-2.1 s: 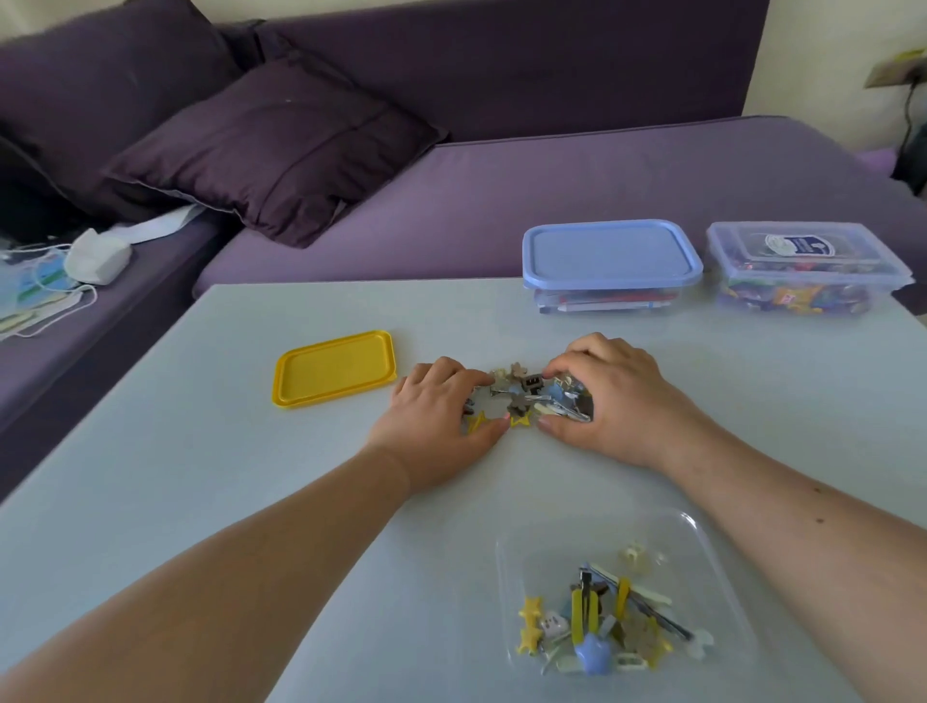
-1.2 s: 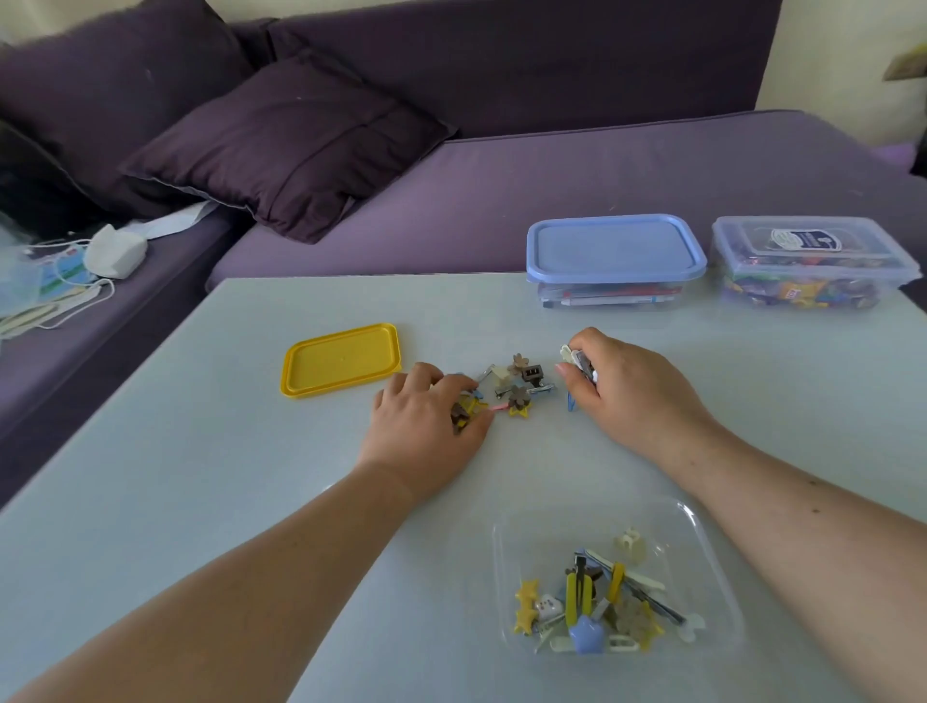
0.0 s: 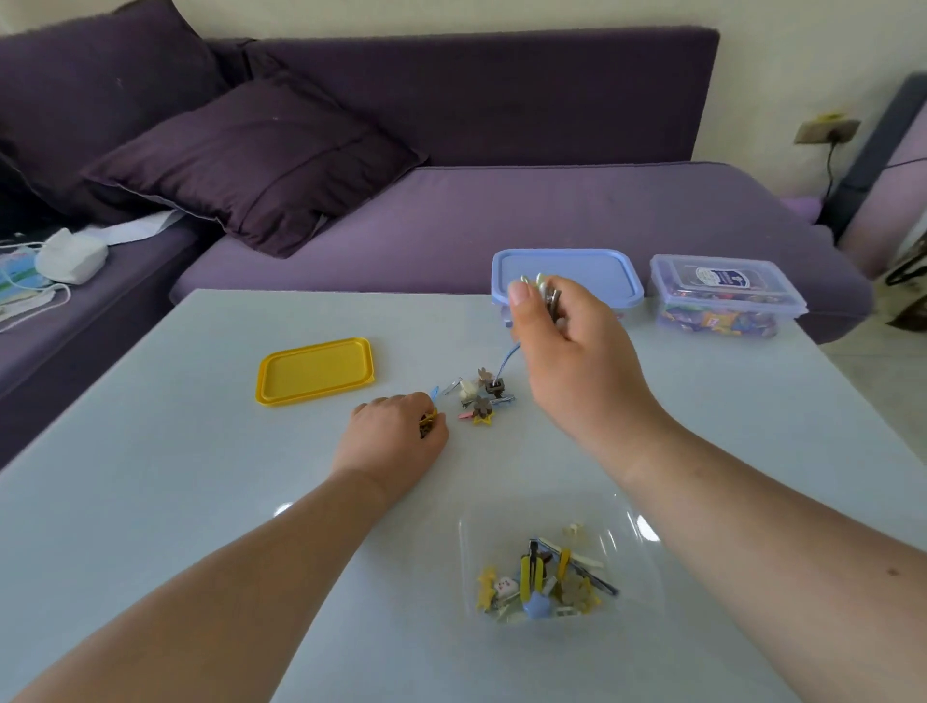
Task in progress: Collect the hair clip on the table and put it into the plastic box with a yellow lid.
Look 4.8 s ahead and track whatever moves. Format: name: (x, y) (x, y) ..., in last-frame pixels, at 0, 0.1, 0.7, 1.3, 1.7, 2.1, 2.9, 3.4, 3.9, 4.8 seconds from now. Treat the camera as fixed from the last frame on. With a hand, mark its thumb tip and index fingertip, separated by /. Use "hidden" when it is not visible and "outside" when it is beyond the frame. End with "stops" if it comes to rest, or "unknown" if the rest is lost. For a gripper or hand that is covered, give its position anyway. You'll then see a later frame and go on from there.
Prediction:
bunch of silver, white and blue hair clips: (546, 299) (561, 316) (512, 475) (568, 563) hidden hidden hidden hidden hidden hidden
bunch of mostly yellow hair clips: (427, 422) (430, 423) (401, 414) (547, 423) (531, 560) (541, 560) (541, 560) hidden hidden hidden
light blue hair clip: (439, 391) (439, 391) (439, 391) (439, 391) (439, 391) (439, 391) (439, 391) (428, 399) (431, 415) (427, 415)
pale yellow-green hair clip: hidden hidden (349, 500) (349, 500) (349, 500) (366, 483) (395, 452) (419, 420) (418, 419) (428, 417)
yellow star hair clip: hidden hidden (592, 421) (592, 421) (592, 421) (592, 421) (590, 421) (539, 434) (512, 425) hidden
left hand: (435, 416)/(416, 433) (433, 415)/(411, 435) (403, 424)/(384, 442) (571, 443)/(539, 466) (586, 528)/(543, 530) (483, 471)/(479, 492) (391, 492)/(388, 435) (432, 412)/(416, 388) (411, 421)/(411, 390) (443, 423)/(430, 406)
right hand: (518, 286)/(542, 340) (528, 306)/(548, 360) (482, 483)/(537, 504) (615, 472)/(583, 483) (639, 485)/(599, 484) (622, 490)/(592, 490) (586, 458)/(594, 395) (546, 438)/(531, 413) (495, 439)/(502, 364) (451, 404)/(475, 402)

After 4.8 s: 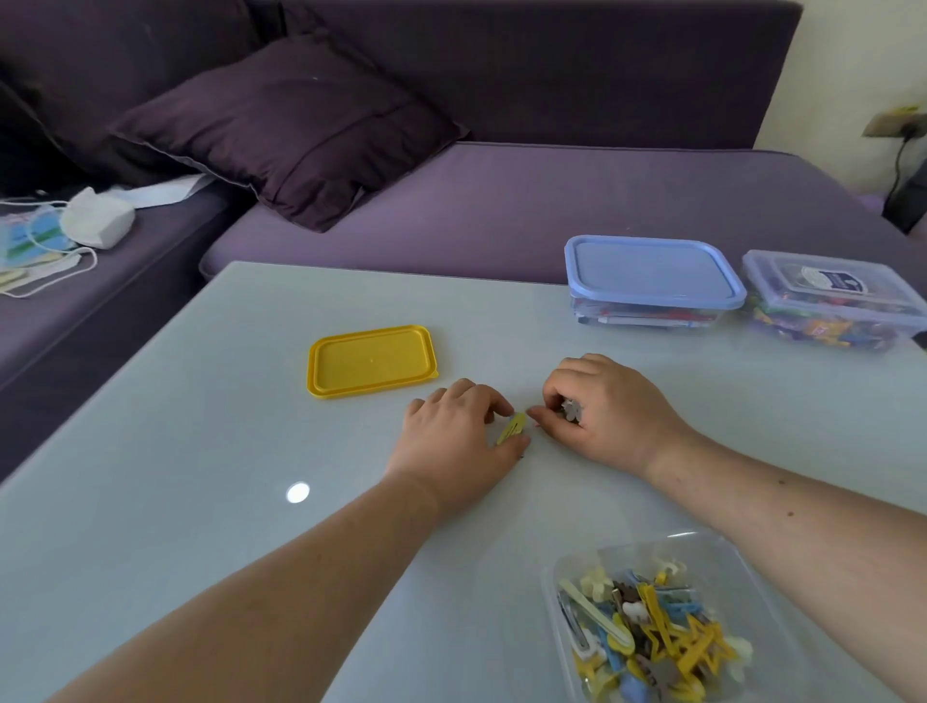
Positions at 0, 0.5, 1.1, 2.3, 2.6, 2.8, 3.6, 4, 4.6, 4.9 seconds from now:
bunch of brown and cream hair clips: (571, 410) (568, 415) (567, 419) (700, 467) (688, 560) (697, 614) hidden hidden hidden hidden
light blue hair clip: (504, 420) (502, 420) (502, 441) (508, 476) (589, 484) (651, 557) hidden hidden hidden hidden
yellow star hair clip: hidden hidden hidden hidden (632, 445) (632, 445) (632, 445) (620, 463) (611, 482) (629, 473)
pink hair clip with yellow star: (561, 434) (561, 434) (561, 434) (561, 434) (561, 434) (561, 434) (561, 434) (574, 453) (581, 472) (599, 467)
left hand: (525, 432)/(507, 411) (507, 426)/(497, 399) (511, 428)/(476, 455) (500, 430)/(470, 457) (578, 428)/(541, 461) (649, 476)/(597, 515) (562, 473)/(551, 411) (575, 451)/(572, 439) (571, 455)/(569, 450) (564, 444)/(548, 420)
right hand: (532, 410)/(559, 410) (534, 410)/(565, 413) (535, 408)/(570, 421) (638, 451)/(671, 491) (628, 545)/(671, 581) (699, 512)/(698, 548) (659, 442)/(634, 402) (611, 459)/(608, 450) (603, 478)/(601, 457) (619, 478)/(627, 452)

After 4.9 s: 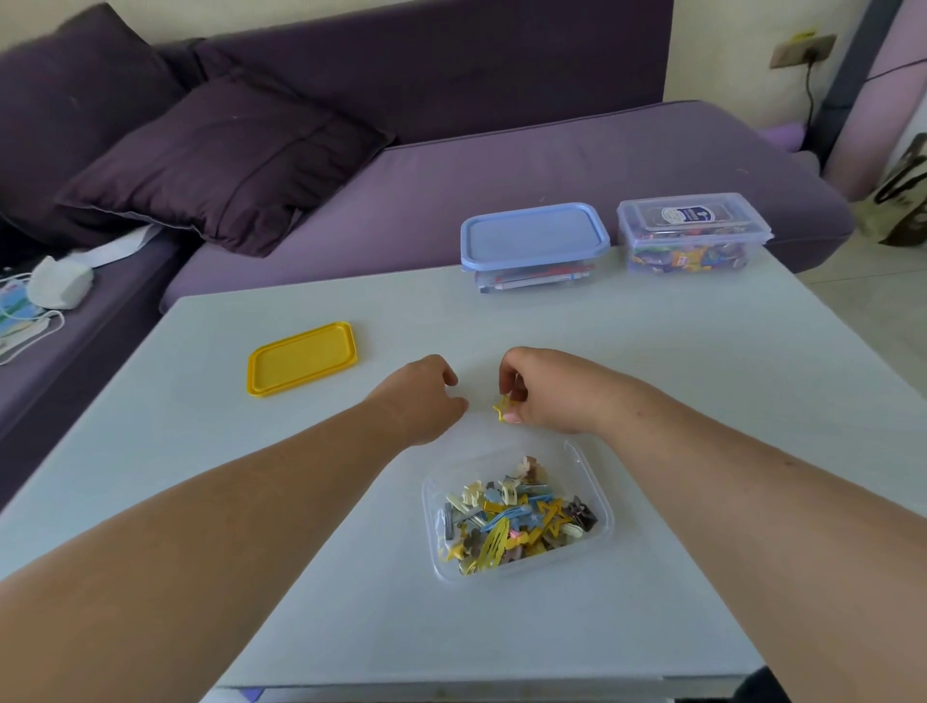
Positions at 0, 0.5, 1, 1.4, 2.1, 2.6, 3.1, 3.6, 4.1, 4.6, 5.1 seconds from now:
yellow plastic lid: (301, 358) (301, 358) (301, 358) (301, 358) (302, 360) (272, 358) (299, 381) (308, 345) (405, 399) (407, 406) (395, 418)
small clear plastic box: (517, 510) (517, 510) (517, 510) (495, 504) (383, 433) (383, 433) (383, 433) (383, 433) (383, 433) (388, 452) (373, 463)
yellow star hair clip: (504, 406) (539, 398) (551, 519) hidden hidden hidden hidden hidden hidden hidden hidden
pink hair clip with yellow star: (501, 410) (538, 393) hidden hidden hidden hidden hidden hidden hidden hidden hidden
left hand: (462, 395)/(450, 379) (447, 397)/(451, 398) (443, 476)/(445, 464) (393, 527)/(411, 482) (287, 396)/(284, 382) (228, 348)/(222, 362) (281, 416)/(265, 400) (223, 335)/(241, 344) (335, 358)/(348, 350) (379, 448)/(362, 365) (367, 483)/(359, 373)
right hand: (503, 413)/(505, 391) (545, 402)/(530, 391) (540, 445)/(529, 437) (559, 459)/(536, 441) (458, 387)/(459, 375) (462, 390)/(463, 378) (456, 396)/(456, 383) (446, 376)/(454, 352) (449, 364)/(445, 338) (438, 380)/(443, 360) (379, 455)/(420, 362)

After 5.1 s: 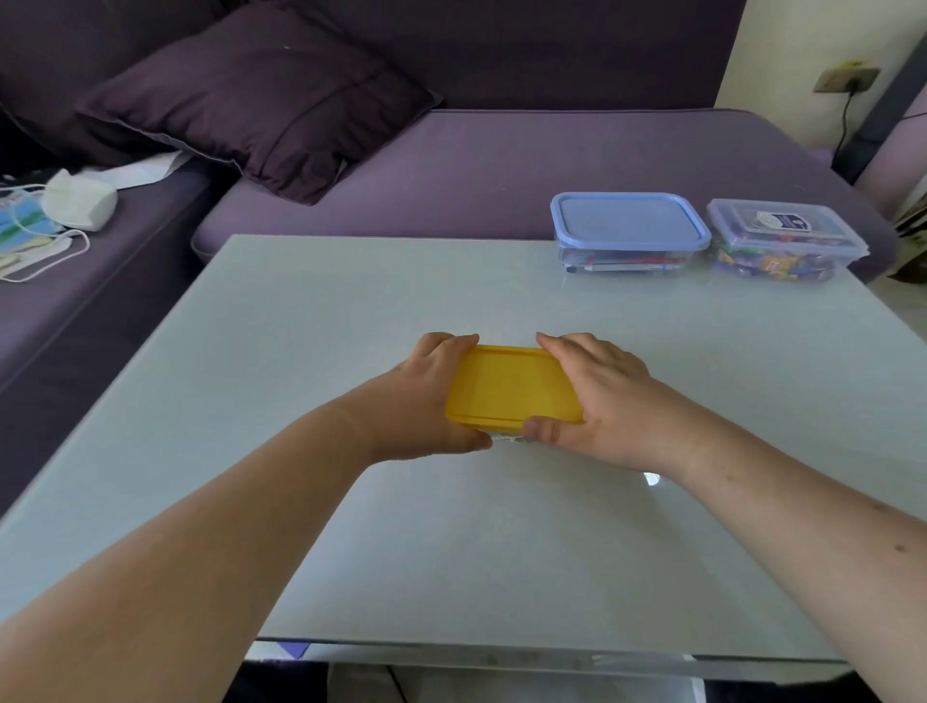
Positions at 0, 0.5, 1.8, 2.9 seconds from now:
yellow plastic lid: (513, 387) (496, 388) (503, 264) (517, 215)
small clear plastic box: (514, 429) (497, 428) (505, 293) (521, 237)
left hand: (492, 450)/(477, 336) (480, 411)/(466, 338) (525, 301)/(499, 255) (538, 272)/(529, 208)
right hand: (522, 422)/(540, 332) (522, 410)/(519, 336) (680, 317)/(718, 262) (688, 305)/(738, 247)

